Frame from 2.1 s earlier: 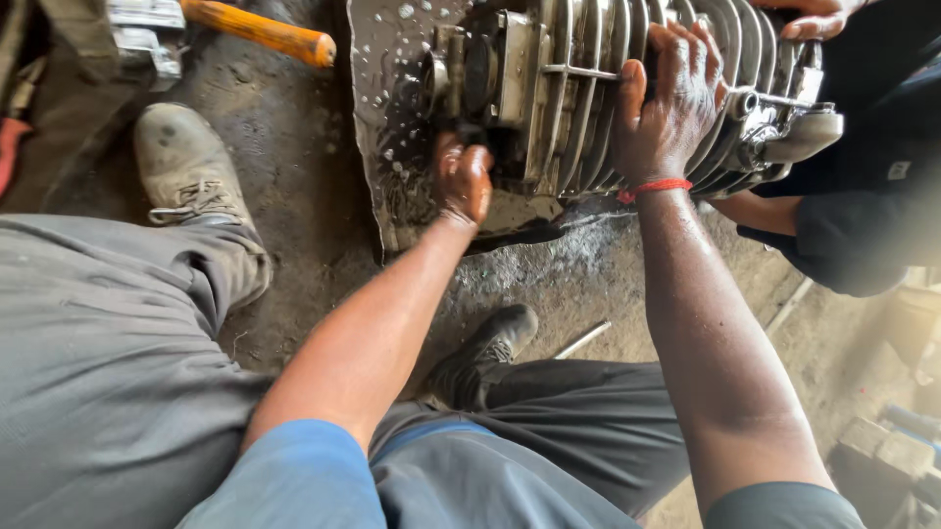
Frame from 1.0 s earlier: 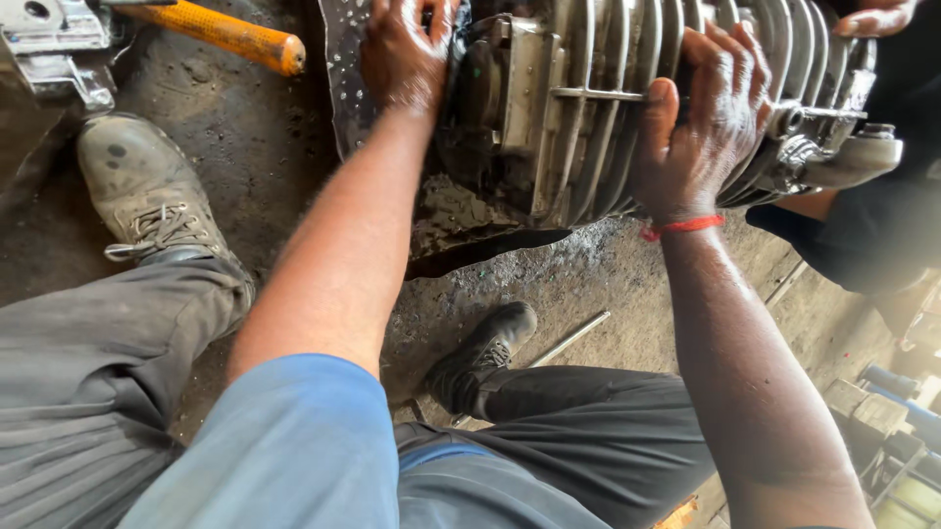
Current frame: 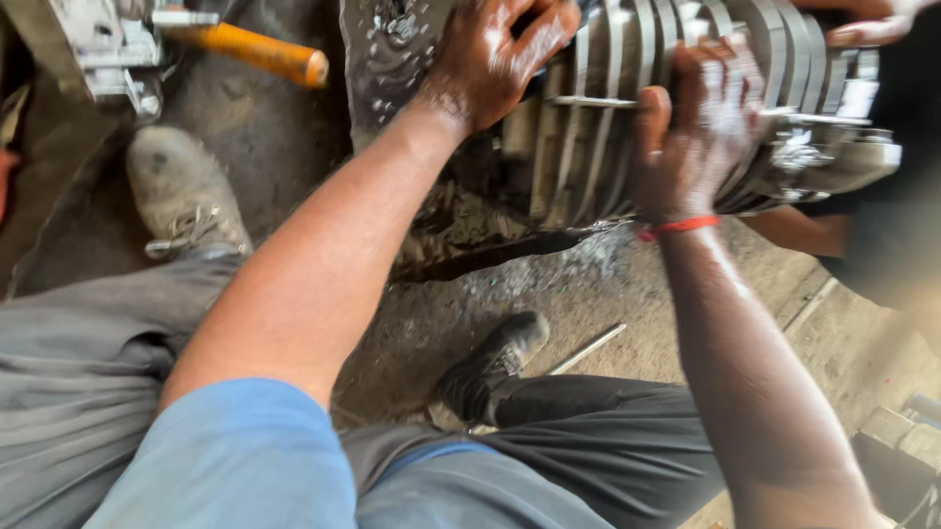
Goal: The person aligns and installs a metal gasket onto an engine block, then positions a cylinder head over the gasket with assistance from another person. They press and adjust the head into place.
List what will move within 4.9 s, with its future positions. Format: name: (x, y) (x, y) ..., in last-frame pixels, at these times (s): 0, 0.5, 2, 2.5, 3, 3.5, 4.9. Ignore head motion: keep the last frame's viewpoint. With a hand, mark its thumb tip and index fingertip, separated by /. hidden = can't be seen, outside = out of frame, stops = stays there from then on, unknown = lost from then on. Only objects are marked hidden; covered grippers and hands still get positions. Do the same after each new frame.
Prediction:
dark wet cleaning rag: (556, 29) (520, 22) hidden outside outside (599, 6) (432, 27)
left hand: (580, 7)/(569, 7) outside/(516, 10) unknown
right hand: (652, 91)/(677, 46) (649, 94)/(678, 53) (655, 101)/(680, 59) (661, 94)/(684, 54) (651, 89)/(680, 49) (637, 92)/(666, 57) (630, 91)/(661, 51)

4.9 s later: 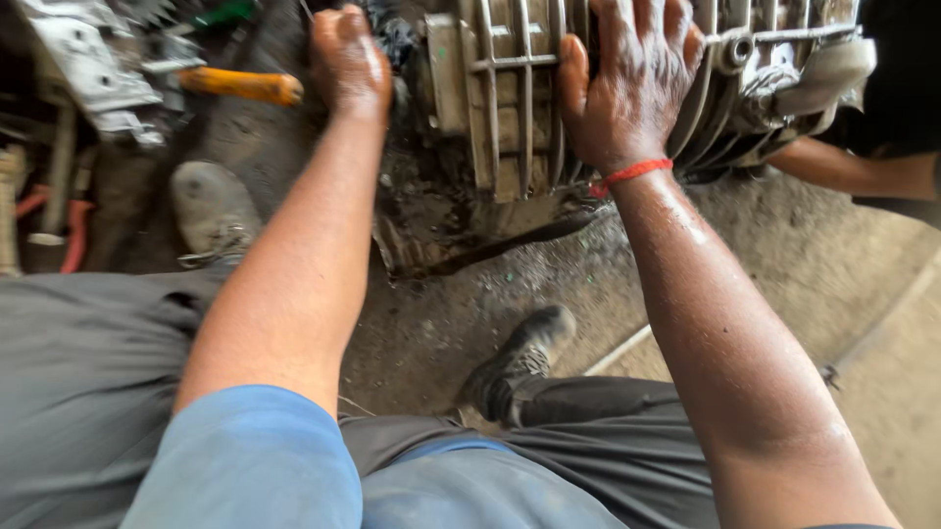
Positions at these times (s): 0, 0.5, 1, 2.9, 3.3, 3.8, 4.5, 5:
dark wet cleaning rag: (388, 34) (395, 89) (389, 117) outside (513, 26) (503, 188) (461, 196) (447, 211)
left hand: outside (396, 40)/(379, 31) (406, 116)/(386, 117) outside outside (504, 208)/(506, 187) (455, 165)/(444, 158) (583, 19)/outside
right hand: (571, 51)/(594, 5) (575, 54)/(606, 11) (582, 48)/(609, 11) (555, 85)/(592, 32) (566, 52)/(596, 0) (570, 28)/outside (580, 36)/outside (599, 76)/(604, 77)

